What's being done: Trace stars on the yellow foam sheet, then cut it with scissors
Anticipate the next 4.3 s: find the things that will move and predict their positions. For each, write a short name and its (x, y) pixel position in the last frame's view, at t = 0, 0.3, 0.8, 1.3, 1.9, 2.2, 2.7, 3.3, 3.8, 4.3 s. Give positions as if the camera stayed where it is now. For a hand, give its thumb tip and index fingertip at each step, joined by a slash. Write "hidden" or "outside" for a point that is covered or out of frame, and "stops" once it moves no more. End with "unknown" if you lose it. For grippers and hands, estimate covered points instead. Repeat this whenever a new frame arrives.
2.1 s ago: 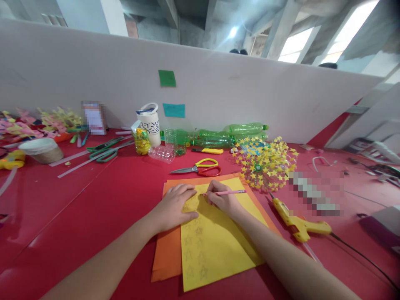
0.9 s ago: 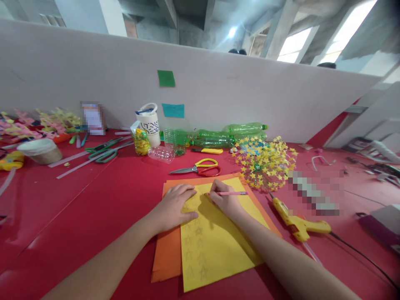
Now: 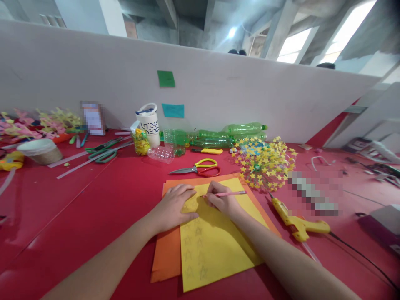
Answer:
pink pencil: (225, 194) (232, 186) (225, 193) (225, 193) (225, 194) (226, 193) (227, 193) (223, 197) stops
right hand: (209, 195)/(211, 197) (214, 186)/(215, 188) (209, 197)/(211, 199) (210, 198)/(211, 199) (210, 196)/(210, 197) (211, 197)/(213, 197) (212, 198)/(214, 198) (208, 199)/(208, 199) (209, 197)/(211, 199) (212, 197)/(213, 198)

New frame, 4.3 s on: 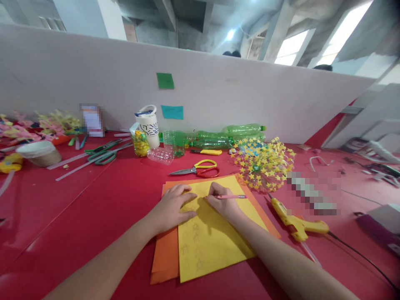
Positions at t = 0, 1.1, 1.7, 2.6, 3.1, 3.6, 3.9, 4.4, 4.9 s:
pink pencil: (225, 197) (228, 189) (227, 193) (222, 193) (222, 193) (222, 194) (222, 194) (224, 193) (221, 197)
yellow foam sheet: (216, 226) (216, 226) (214, 217) stops
right hand: (211, 197)/(212, 199) (211, 188)/(213, 193) (208, 198)/(210, 197) (207, 198)/(208, 199) (207, 196)/(208, 197) (207, 196)/(209, 197) (208, 197)/(210, 198) (209, 198)/(212, 198) (204, 199)/(206, 200)

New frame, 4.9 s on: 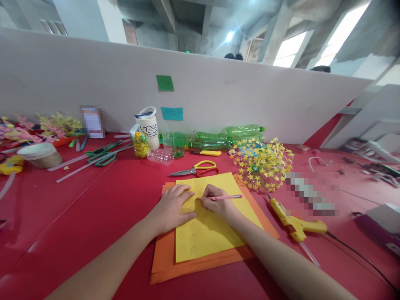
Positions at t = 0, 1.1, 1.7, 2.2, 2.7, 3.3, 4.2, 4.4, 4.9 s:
pink pencil: (221, 197) (224, 197) (222, 201) (221, 197) (225, 192) (238, 188) (225, 192) stops
right hand: (203, 199)/(206, 201) (210, 197)/(211, 199) (207, 202)/(208, 203) (205, 200)/(207, 201) (208, 192)/(211, 194) (220, 186)/(216, 182) (209, 196)/(210, 197) stops

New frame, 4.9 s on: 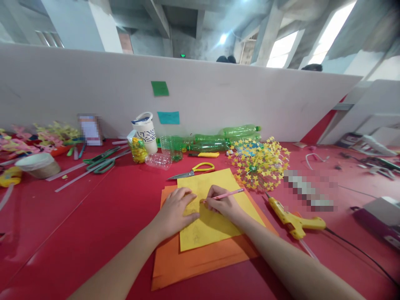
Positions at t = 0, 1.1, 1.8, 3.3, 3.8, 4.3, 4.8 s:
left hand: (200, 214)/(198, 198) (199, 213)/(198, 197) (198, 213)/(198, 198) (198, 214)/(198, 198) (199, 213)/(198, 198) (199, 213)/(198, 197) (183, 191)/(183, 185)

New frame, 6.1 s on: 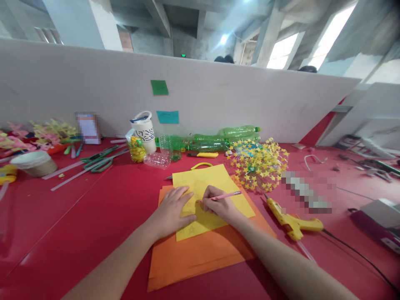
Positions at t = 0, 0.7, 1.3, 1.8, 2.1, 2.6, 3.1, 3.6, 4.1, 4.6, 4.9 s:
pink pencil: (221, 197) (220, 196) (221, 196) (221, 196) (219, 200) (219, 201) (221, 200) (220, 204) (219, 205) (219, 201) (226, 194)

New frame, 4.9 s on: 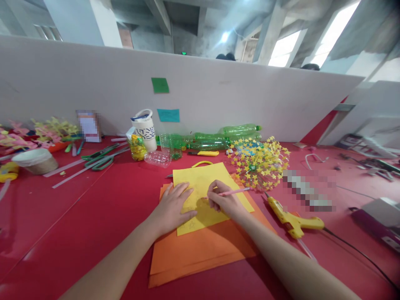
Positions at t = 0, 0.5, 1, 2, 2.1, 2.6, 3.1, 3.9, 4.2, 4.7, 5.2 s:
pink pencil: (227, 193) (222, 197) (221, 197) (222, 195) (222, 196) (223, 195) (220, 200) (221, 201) (222, 200) (222, 203) (221, 204)
right hand: (209, 193)/(210, 195) (205, 204)/(208, 203) (204, 204)/(207, 205) (206, 202)/(209, 202) (207, 202)/(209, 202) (208, 203)/(210, 202) (205, 205)/(206, 205) (206, 202)/(207, 204) (207, 201)/(210, 203) (207, 204)/(208, 206) (204, 207)/(207, 208)

